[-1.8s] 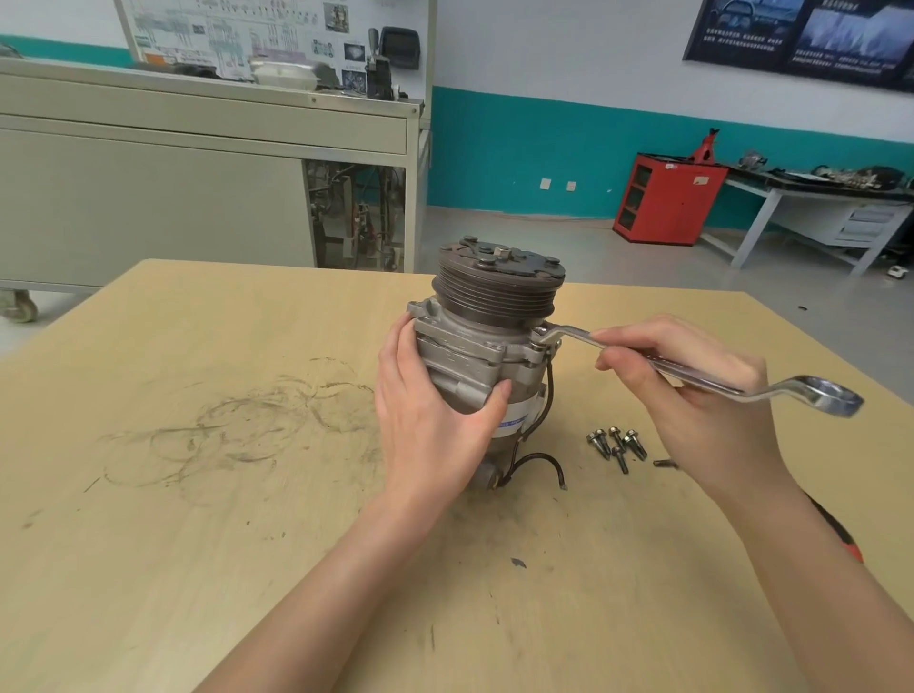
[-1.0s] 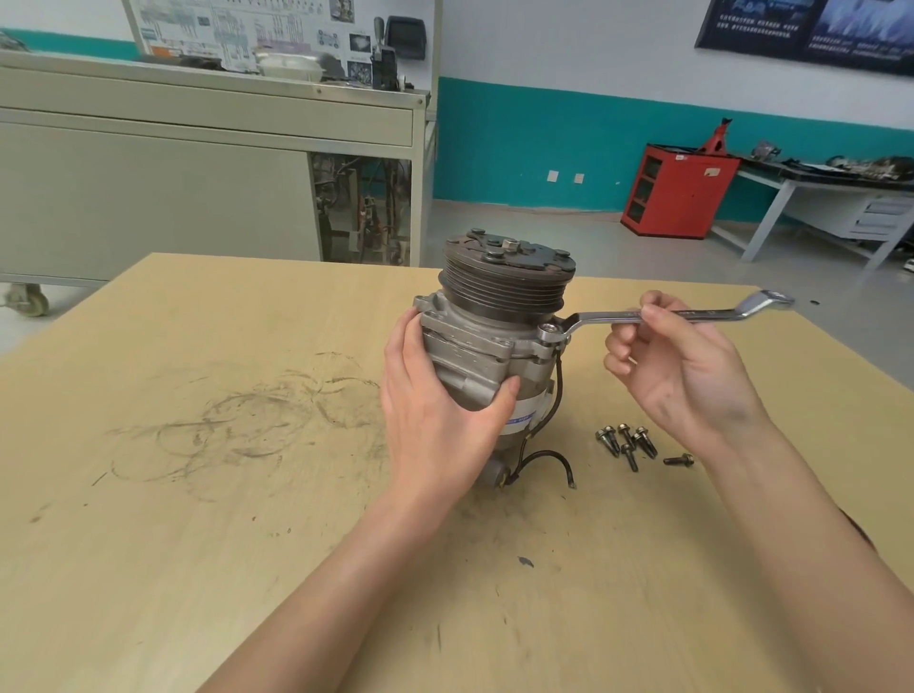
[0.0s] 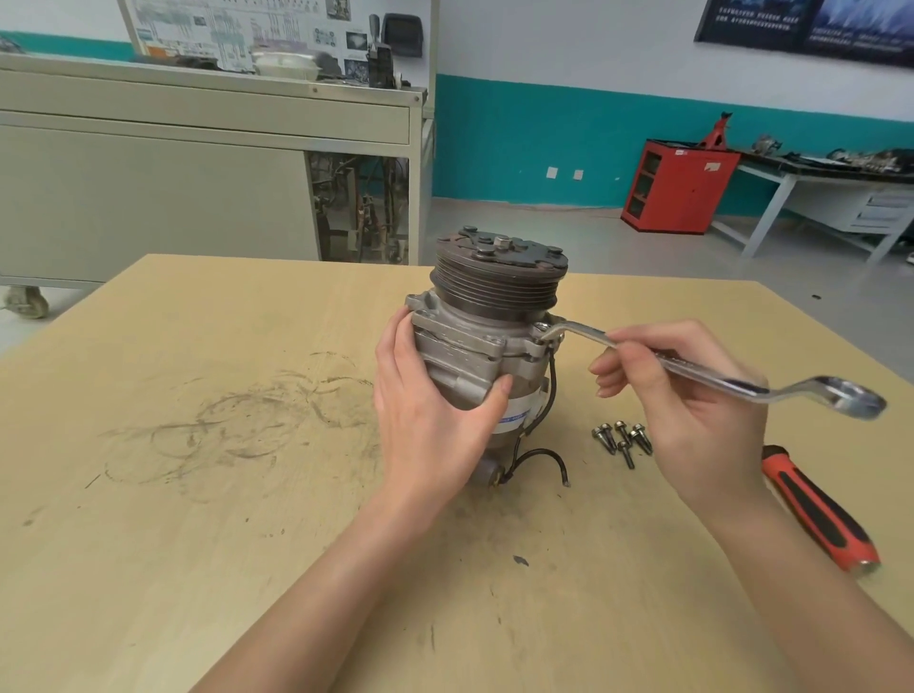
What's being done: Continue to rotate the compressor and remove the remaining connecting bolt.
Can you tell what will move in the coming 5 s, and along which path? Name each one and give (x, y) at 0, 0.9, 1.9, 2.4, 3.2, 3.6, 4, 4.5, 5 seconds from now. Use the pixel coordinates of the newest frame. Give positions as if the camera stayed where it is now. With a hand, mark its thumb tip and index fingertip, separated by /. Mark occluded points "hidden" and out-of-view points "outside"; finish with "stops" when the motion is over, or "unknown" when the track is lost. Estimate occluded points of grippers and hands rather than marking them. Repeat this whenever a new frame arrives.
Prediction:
silver offset ring wrench: (697, 372) (701, 353) (693, 364) (613, 304) (678, 384) (598, 297) (703, 325) (626, 309) (720, 288)
right hand: (622, 337)/(606, 338) (636, 323)/(613, 323) (624, 333)/(601, 328) (603, 297)/(590, 302) (622, 346)/(597, 338) (590, 285)/(577, 291) (659, 292)/(620, 308) (616, 299)/(598, 304) (671, 260)/(630, 281)

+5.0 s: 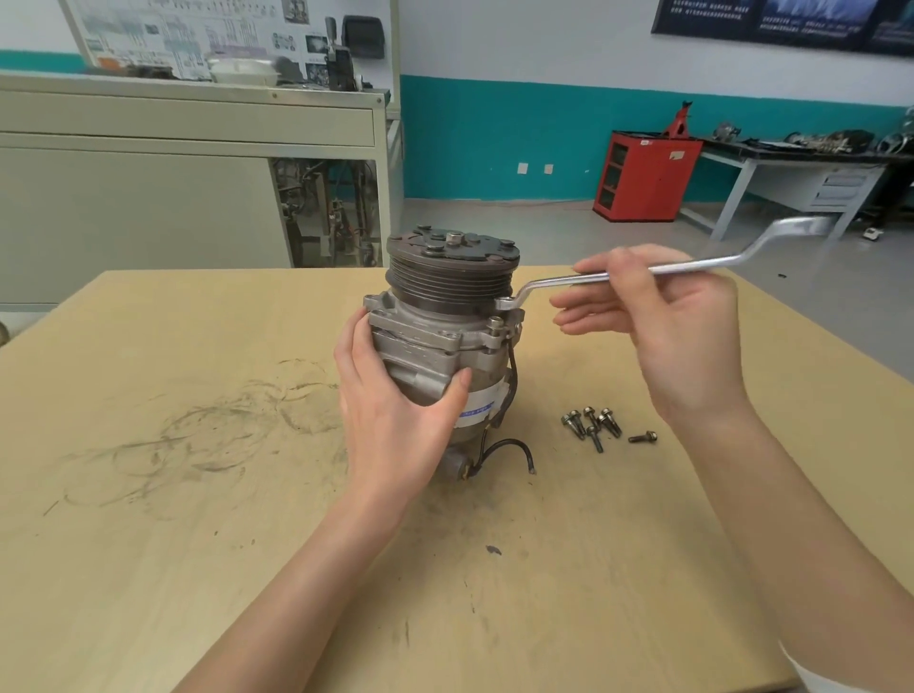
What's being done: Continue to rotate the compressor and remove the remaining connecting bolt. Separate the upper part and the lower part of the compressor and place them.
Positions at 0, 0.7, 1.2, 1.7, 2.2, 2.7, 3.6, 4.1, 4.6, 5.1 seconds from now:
silver offset ring wrench: (657, 270) (617, 298) (646, 267) (589, 381) (588, 277) (548, 319) (659, 409) (664, 490) hidden hidden
gray compressor lower housing: (440, 391) (440, 392) (439, 388) (436, 393) (433, 387) (434, 389) (434, 390) (428, 368) (398, 330) (398, 330)
small connecting bolt: (494, 327) (494, 325) (495, 323) (495, 323) (495, 323) (492, 325) (629, 440) (641, 411) stops
left hand: (462, 369)/(370, 309) (462, 366)/(370, 309) (465, 369)/(371, 310) (464, 367)/(370, 309) (465, 369)/(369, 308) (465, 368)/(371, 308) (465, 369)/(371, 309) (468, 372)/(371, 302) (436, 309)/(327, 208) (461, 304)/(440, 246)
right hand: (611, 246)/(574, 268) (591, 282)/(561, 294) (623, 241)/(582, 269) (539, 350)/(531, 340) (594, 249)/(569, 273) (482, 323)/(500, 327) (609, 409)/(638, 424) (612, 539)/(604, 530) (689, 349)/(657, 370) (454, 309)/(465, 253)

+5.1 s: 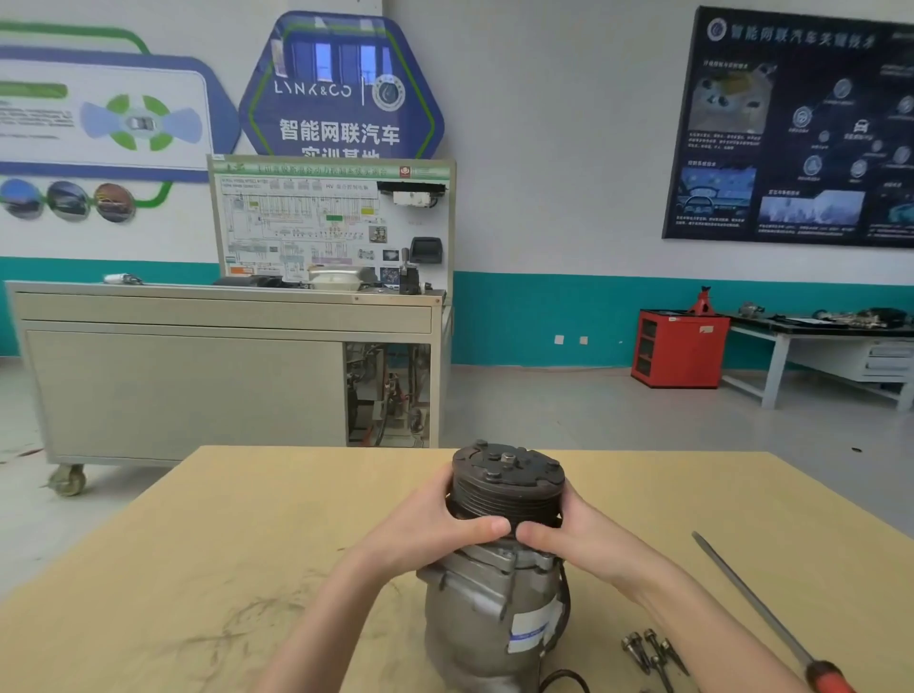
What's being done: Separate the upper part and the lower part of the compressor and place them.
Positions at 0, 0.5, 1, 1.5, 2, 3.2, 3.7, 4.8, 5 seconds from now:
compressor upper part with pulley: (506, 500) (490, 516) (476, 523) (480, 489) (455, 481) (209, 508) (218, 579) (219, 591) (219, 591)
gray compressor lower housing: (493, 626) (493, 626) (493, 626) (493, 626) (493, 626) (493, 626) (493, 626) (493, 626) outside
left hand: (514, 525)/(494, 460) (504, 565)/(473, 473) (493, 575)/(457, 475) (487, 520)/(462, 439) (459, 508)/(438, 429) (210, 526)/(199, 447) (222, 597)/(211, 530) (421, 508)/(416, 532) (434, 505)/(445, 578)
right hand: (508, 526)/(515, 468) (492, 572)/(499, 475) (481, 572)/(484, 468) (481, 521)/(486, 427) (453, 507)/(463, 417) (229, 536)/(238, 433) (253, 612)/(238, 522) (573, 560)/(560, 594) (567, 578)/(552, 586)

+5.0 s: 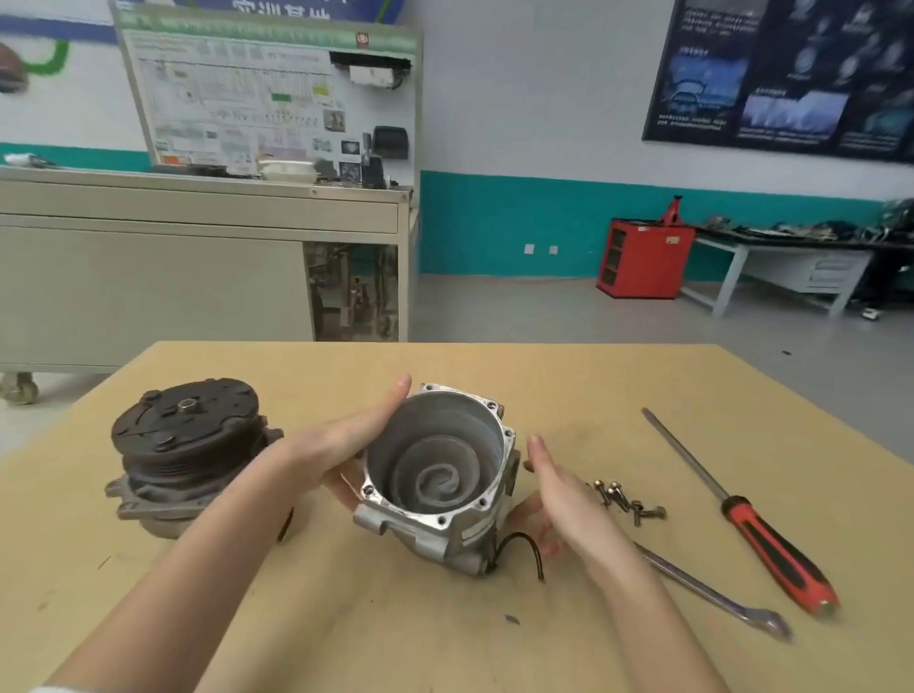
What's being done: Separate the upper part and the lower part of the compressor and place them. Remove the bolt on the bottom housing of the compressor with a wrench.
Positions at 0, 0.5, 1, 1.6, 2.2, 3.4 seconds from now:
silver offset ring wrench: (688, 582) (688, 582) (688, 582) (688, 582) (688, 582) (579, 461)
gray compressor lower housing: (440, 479) (442, 480) (460, 453) (453, 548) (448, 551) (452, 542)
left hand: (407, 373)/(419, 441) (424, 449)/(417, 518) (422, 453)/(388, 372) (427, 601)/(373, 448) (421, 624)/(352, 453) (452, 562)/(426, 442)
right hand: (532, 433)/(517, 448) (517, 424)/(484, 486) (504, 445)/(525, 336) (467, 593)/(507, 462) (618, 538)/(627, 487) (593, 461)/(587, 457)

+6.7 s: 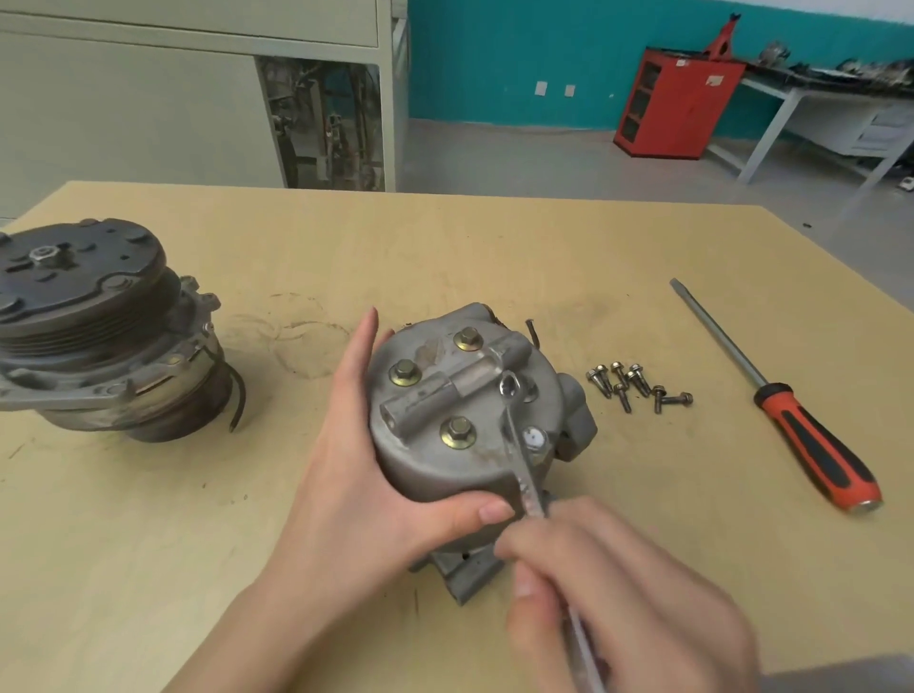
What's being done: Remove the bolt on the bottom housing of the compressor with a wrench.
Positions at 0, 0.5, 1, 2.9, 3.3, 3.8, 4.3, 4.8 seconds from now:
silver offset ring wrench: (543, 536) (638, 496) (666, 451) (645, 482) (576, 290) (600, 368) (639, 497) (592, 301)
left hand: (523, 546)/(380, 298) (513, 515)/(429, 339) (506, 520)/(428, 348) stops
right hand: (519, 540)/(489, 558) (521, 525)/(498, 444) (649, 439)/(606, 402) (547, 400)/(543, 471) (572, 265)/(548, 282) unknown

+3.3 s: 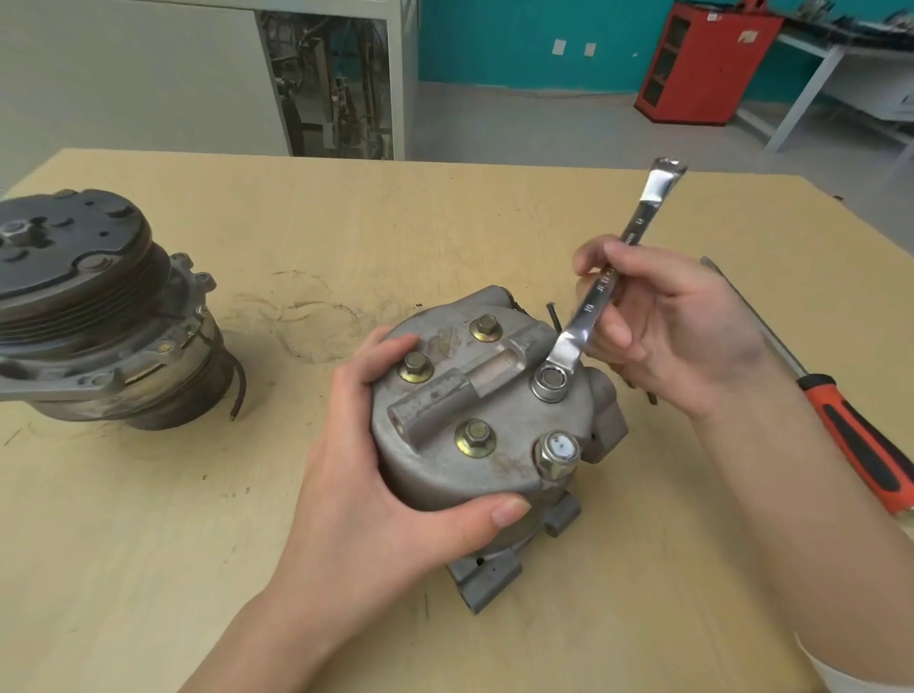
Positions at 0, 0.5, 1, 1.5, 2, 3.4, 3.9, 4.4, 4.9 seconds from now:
silver offset ring wrench: (610, 274) (641, 368) (694, 531) (628, 287) (755, 338) (636, 254) (659, 246) (681, 237) (704, 228)

